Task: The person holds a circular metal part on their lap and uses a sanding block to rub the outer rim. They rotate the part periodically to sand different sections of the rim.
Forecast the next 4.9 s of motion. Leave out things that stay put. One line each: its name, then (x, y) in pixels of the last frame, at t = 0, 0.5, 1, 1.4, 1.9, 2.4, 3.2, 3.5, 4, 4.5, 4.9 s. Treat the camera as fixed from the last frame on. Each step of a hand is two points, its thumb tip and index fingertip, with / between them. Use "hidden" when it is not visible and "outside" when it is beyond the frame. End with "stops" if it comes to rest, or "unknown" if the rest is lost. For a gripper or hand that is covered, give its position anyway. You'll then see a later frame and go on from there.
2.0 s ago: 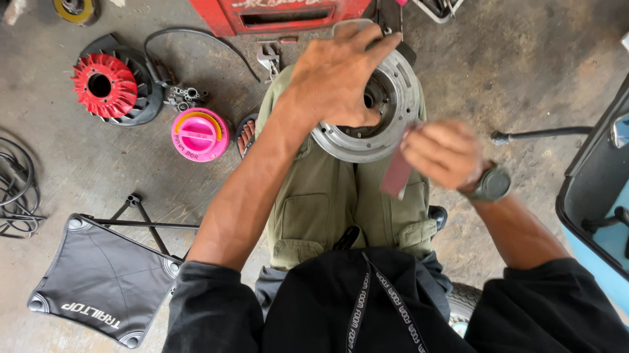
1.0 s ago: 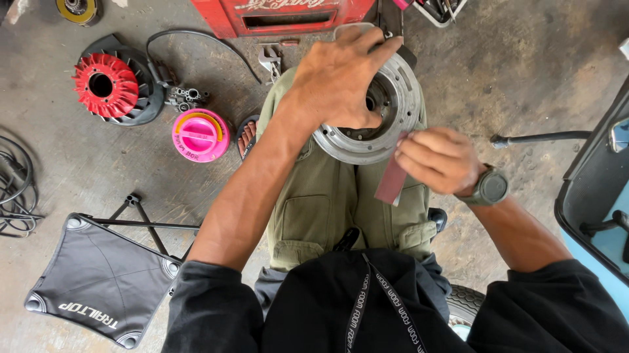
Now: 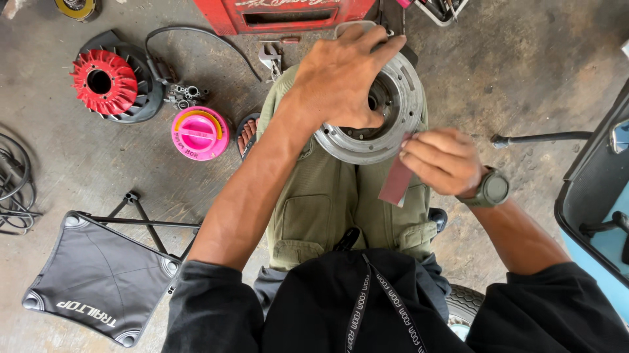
maroon sanding block: (400, 174) (394, 178) (390, 182) (403, 162) (405, 161) (399, 169) (404, 173) (405, 170) (396, 178) (393, 171) (385, 179)
left hand: (381, 118)/(398, 35) (381, 120)/(397, 33) (382, 119)/(397, 35) (383, 118)/(396, 35) (383, 120)/(396, 33) (381, 120)/(396, 36) (382, 118)/(397, 35) (380, 120)/(397, 39) (380, 120)/(401, 38) (376, 132)/(409, 54) (374, 116)/(385, 27)
right hand: (408, 144)/(406, 144) (401, 150)/(402, 148) (399, 158)/(400, 155) (407, 148)/(408, 147) (407, 156)/(406, 151) (399, 161)/(405, 154) (410, 148)/(409, 148) (401, 154)/(404, 152) (402, 154)/(403, 152) (406, 156)/(405, 147) (395, 158)/(392, 155)

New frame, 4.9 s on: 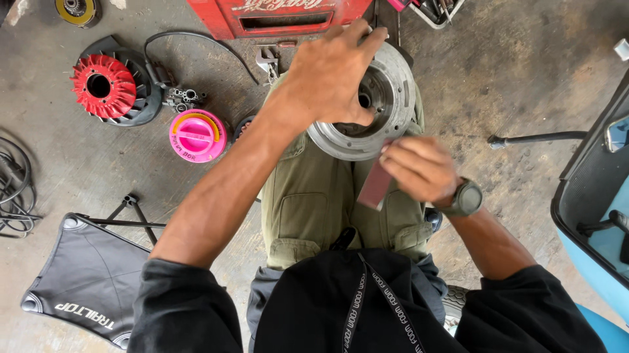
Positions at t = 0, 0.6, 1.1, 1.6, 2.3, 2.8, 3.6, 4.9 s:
maroon sanding block: (378, 177) (392, 162) (381, 174) (377, 176) (394, 157) (389, 165) (449, 127) (400, 147)
left hand: (367, 115)/(376, 27) (366, 115)/(381, 34) (364, 115)/(379, 33) (363, 116)/(378, 31) (363, 118)/(376, 37) (361, 118)/(375, 35) (367, 122)/(389, 35) (365, 122)/(378, 35)
right hand: (388, 157)/(386, 154) (396, 153)/(394, 148) (390, 150)/(386, 150) (395, 160)/(390, 152) (393, 176)/(394, 148) (392, 153)/(394, 148) (426, 164)/(451, 115) (401, 142)/(403, 140)

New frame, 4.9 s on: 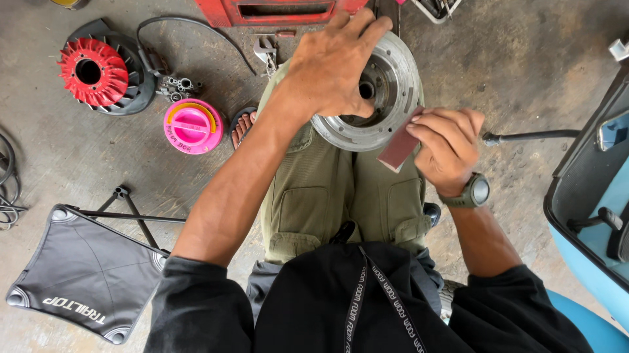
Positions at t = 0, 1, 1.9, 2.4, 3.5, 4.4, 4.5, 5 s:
maroon sanding block: (403, 143) (379, 161) (399, 153) (389, 162) (392, 156) (394, 151) (391, 162) (391, 159)
right hand: (404, 138)/(406, 136) (401, 140)/(390, 143) (396, 145)/(401, 141) (400, 148)/(400, 142) (405, 136)/(405, 135) (410, 128)/(406, 130) (402, 138)/(396, 142) (402, 138)/(402, 136)

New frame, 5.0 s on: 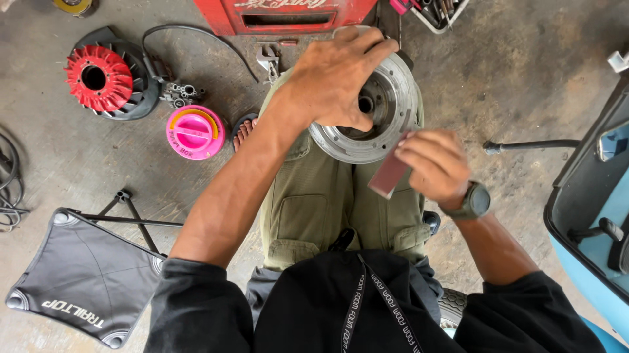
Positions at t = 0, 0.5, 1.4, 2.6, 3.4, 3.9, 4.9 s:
circular silver metal flywheel: (363, 106) (362, 108) (362, 106) (363, 91) stops
maroon sanding block: (392, 168) (407, 150) (406, 149) (420, 161) (374, 166) (376, 165) (376, 161)
left hand: (368, 128)/(391, 42) (367, 129)/(393, 47) (367, 125)/(394, 45) (357, 116)/(399, 36) (360, 115)/(381, 29) (363, 118)/(377, 24) (362, 117)/(378, 23)
right hand: (404, 147)/(403, 145) (414, 135)/(412, 139) (417, 136)/(411, 137) (430, 153)/(432, 146) (386, 155)/(389, 152) (381, 161)/(386, 155) (384, 156)/(385, 151)

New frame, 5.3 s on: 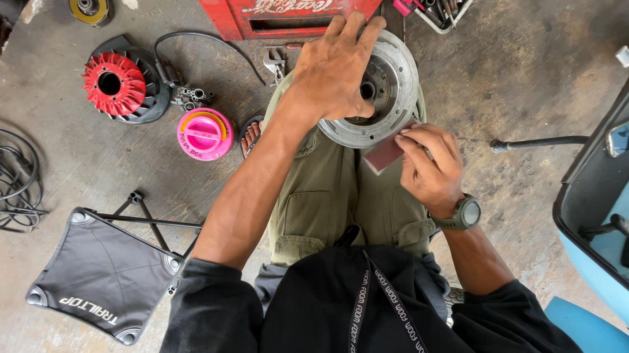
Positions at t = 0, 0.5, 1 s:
right hand: (402, 139)/(397, 138) (398, 144)/(391, 141) (415, 126)/(412, 127)

